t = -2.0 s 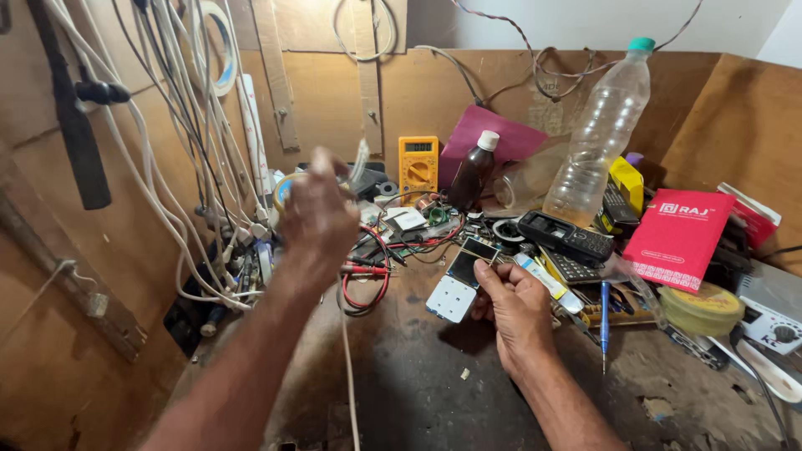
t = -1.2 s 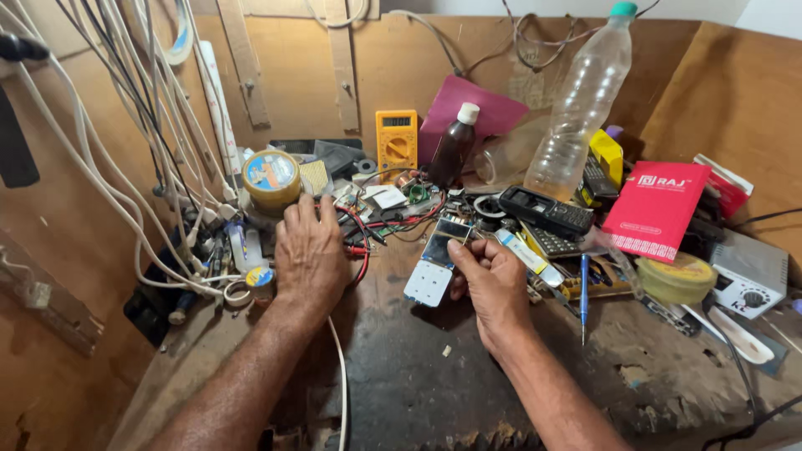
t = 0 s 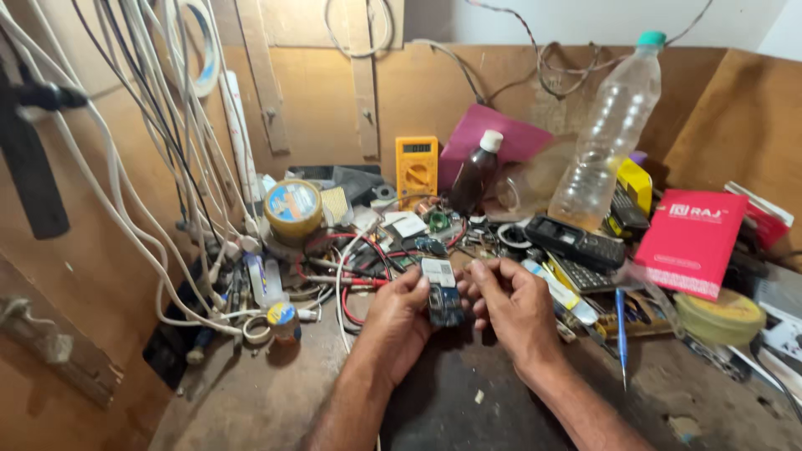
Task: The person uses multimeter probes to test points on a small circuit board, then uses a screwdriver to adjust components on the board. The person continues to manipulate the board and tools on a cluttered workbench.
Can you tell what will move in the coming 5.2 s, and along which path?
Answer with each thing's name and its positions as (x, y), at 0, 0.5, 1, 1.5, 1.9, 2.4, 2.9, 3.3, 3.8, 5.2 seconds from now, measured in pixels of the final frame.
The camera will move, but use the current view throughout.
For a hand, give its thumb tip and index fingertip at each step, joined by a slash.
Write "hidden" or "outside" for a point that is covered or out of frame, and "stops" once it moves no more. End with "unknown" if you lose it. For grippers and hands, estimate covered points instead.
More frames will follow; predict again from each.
phone circuit board with screen: (442, 293) (439, 290) (434, 288) (449, 280) (453, 283) (462, 291) (464, 293) (451, 287) stops
left hand: (427, 275)/(446, 268) (421, 270)/(438, 257) (416, 268)/(433, 251) (442, 272)/(444, 247) (455, 277)/(464, 253) (462, 282)/(468, 261) (464, 286)/(472, 268) (452, 278)/(467, 273) stops
right hand: (477, 266)/(465, 277) (468, 282)/(463, 275) (467, 285)/(466, 285) (465, 257)/(462, 250) (451, 257)/(454, 255) (464, 252)/(465, 257) (464, 260)/(465, 263) (470, 255)/(471, 258) (453, 267)/(455, 266) (460, 257)/(459, 255)

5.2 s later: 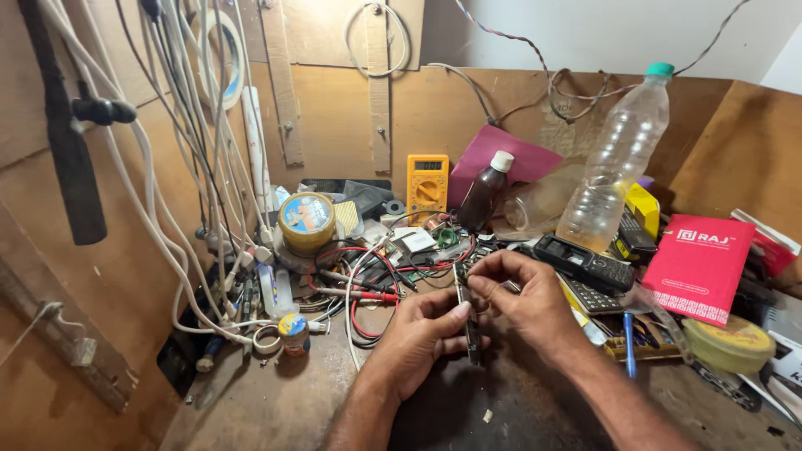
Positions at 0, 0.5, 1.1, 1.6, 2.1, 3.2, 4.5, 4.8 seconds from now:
phone circuit board with screen: (467, 313) (468, 315) (469, 311) (471, 308) (477, 305) (476, 312) (454, 291) (466, 294)
left hand: (470, 305)/(485, 299) (469, 308)/(484, 296) (470, 300)/(478, 289) (476, 302)/(473, 283) (473, 300)/(483, 276) (468, 305)/(483, 285) (427, 282)/(451, 286) (432, 278)/(448, 274)
right hand: (475, 281)/(473, 279) (471, 286)/(471, 285) (480, 275)/(481, 278) (478, 267)/(479, 273) (484, 257)/(480, 266) (478, 259)/(483, 268) (444, 304)/(467, 292) (454, 309)/(476, 290)

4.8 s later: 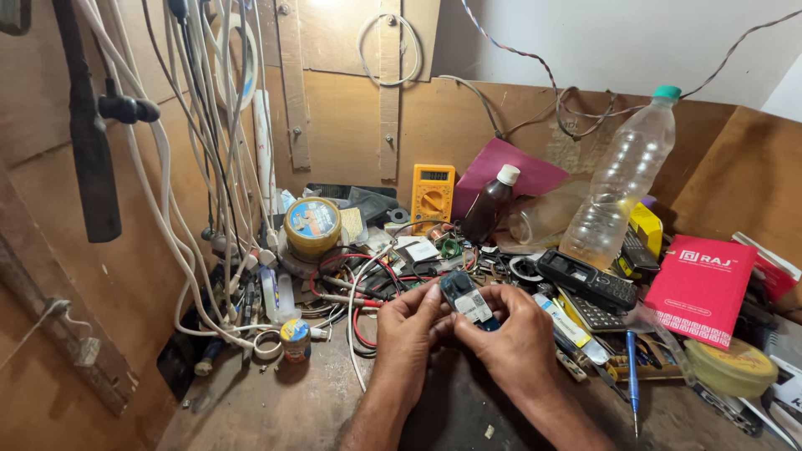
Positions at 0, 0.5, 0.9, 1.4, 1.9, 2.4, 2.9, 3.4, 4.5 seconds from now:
phone circuit board with screen: (470, 304) (468, 311) (489, 312) (489, 315) (470, 294) (471, 293) (469, 300) (468, 301) (488, 315)
black phone front housing with keypad: (586, 278) (586, 278) (586, 278) (586, 278) (611, 286) (617, 289) (614, 291) (602, 280) (520, 213)
clear plastic bottle with green cap: (622, 179) (622, 179) (622, 179) (622, 179) (622, 179) (622, 179) (657, 179) (632, 212) (632, 212)
left hand: (437, 288)/(452, 284) (444, 294)/(447, 285) (430, 290)/(434, 282) (490, 262)/(484, 245) (589, 299)/(622, 247) (590, 305)/(618, 271) (588, 286)/(597, 279) (577, 268)/(594, 266) (493, 220)/(494, 214)
right hand: (458, 319)/(479, 301) (459, 330)/(475, 301) (475, 323)/(498, 305) (468, 323)/(491, 309) (477, 327)/(494, 311) (477, 328)/(495, 314) (478, 325)/(495, 313) (478, 326)/(494, 316) (472, 329)/(496, 312)

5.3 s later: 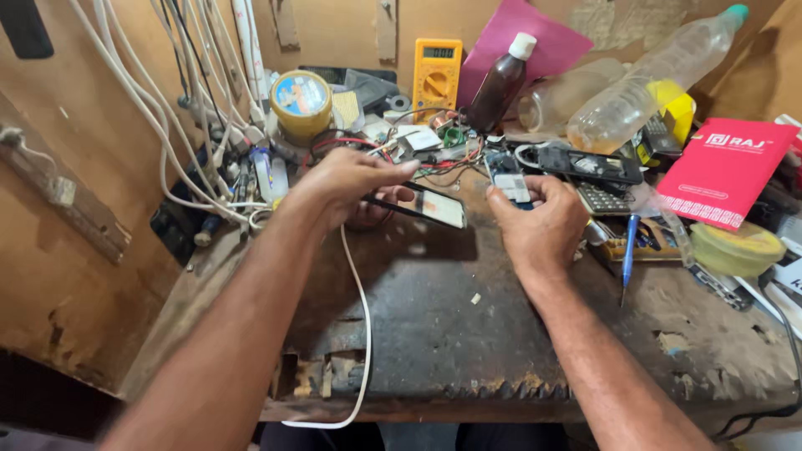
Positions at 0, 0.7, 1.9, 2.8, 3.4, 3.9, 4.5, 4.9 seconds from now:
phone circuit board with screen: (509, 182) (501, 185) (483, 201) (483, 210) (466, 197) (464, 195) stops
black phone front housing with keypad: (417, 203) (458, 200) (455, 212) (458, 214) (445, 205) stops
left hand: (413, 173)/(407, 191) (435, 167)/(434, 152) (425, 177)/(437, 164) (427, 184)/(443, 170) stops
right hand: (494, 189)/(522, 185) (486, 192)/(513, 181) (470, 213)/(495, 194) (470, 223)/(493, 205) (456, 209)/(480, 193) (451, 206)/(474, 191) stops

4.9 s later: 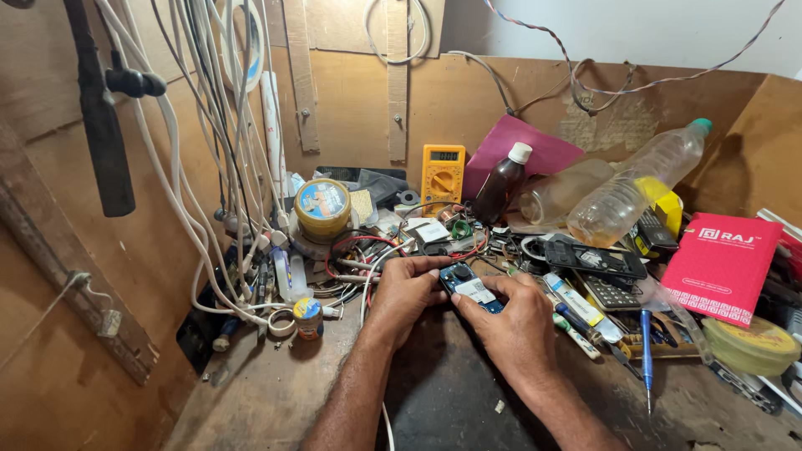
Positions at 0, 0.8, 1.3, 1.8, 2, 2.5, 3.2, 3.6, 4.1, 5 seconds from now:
phone circuit board with screen: (472, 289) (468, 291) (464, 280) (464, 280) (460, 279) (455, 279) (455, 283) (453, 280) stops
left hand: (440, 271)/(453, 262) (436, 269)/(449, 258) (423, 260)/(431, 241) (429, 258)/(430, 242) (442, 268)/(434, 240) (446, 276)/(428, 238) (456, 281)/(433, 241) (453, 270)/(434, 244) (455, 279)/(435, 230) (453, 274)/(429, 239)
right hand: (459, 299)/(484, 283) (448, 316)/(483, 278) (509, 278)/(488, 283) (506, 293)/(488, 284) (503, 295)/(488, 284) (506, 289)/(482, 290) (485, 304)/(478, 297) (491, 299)/(480, 291) (474, 309)/(478, 295) (481, 289)/(473, 290)

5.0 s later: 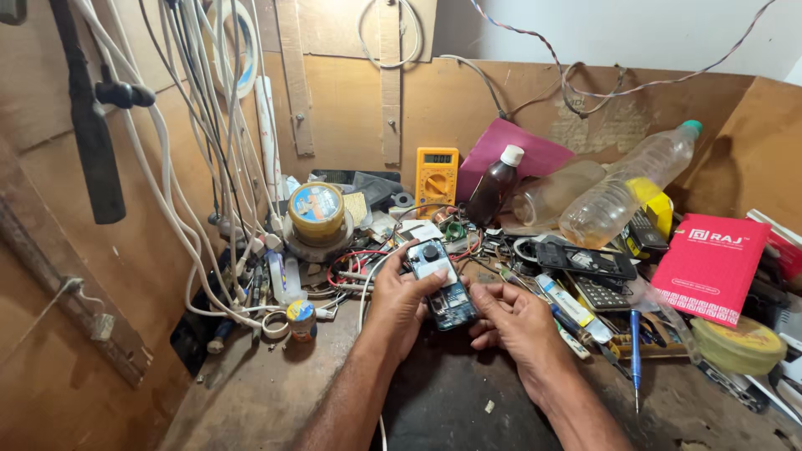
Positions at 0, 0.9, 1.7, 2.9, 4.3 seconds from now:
phone circuit board with screen: (441, 283) (444, 277) (449, 275) (453, 287) (465, 297)
black phone front housing with keypad: (436, 289) (439, 286) (444, 285) (436, 282) (444, 273)
left hand: (447, 277)/(424, 242) (424, 257)/(435, 234) (426, 258)/(440, 241) (427, 270)/(427, 249) (438, 272)/(434, 252)
right hand: (475, 291)/(467, 293) (473, 295)/(473, 290) (474, 300)/(470, 288) (448, 310)/(466, 279) (455, 305)/(474, 290)

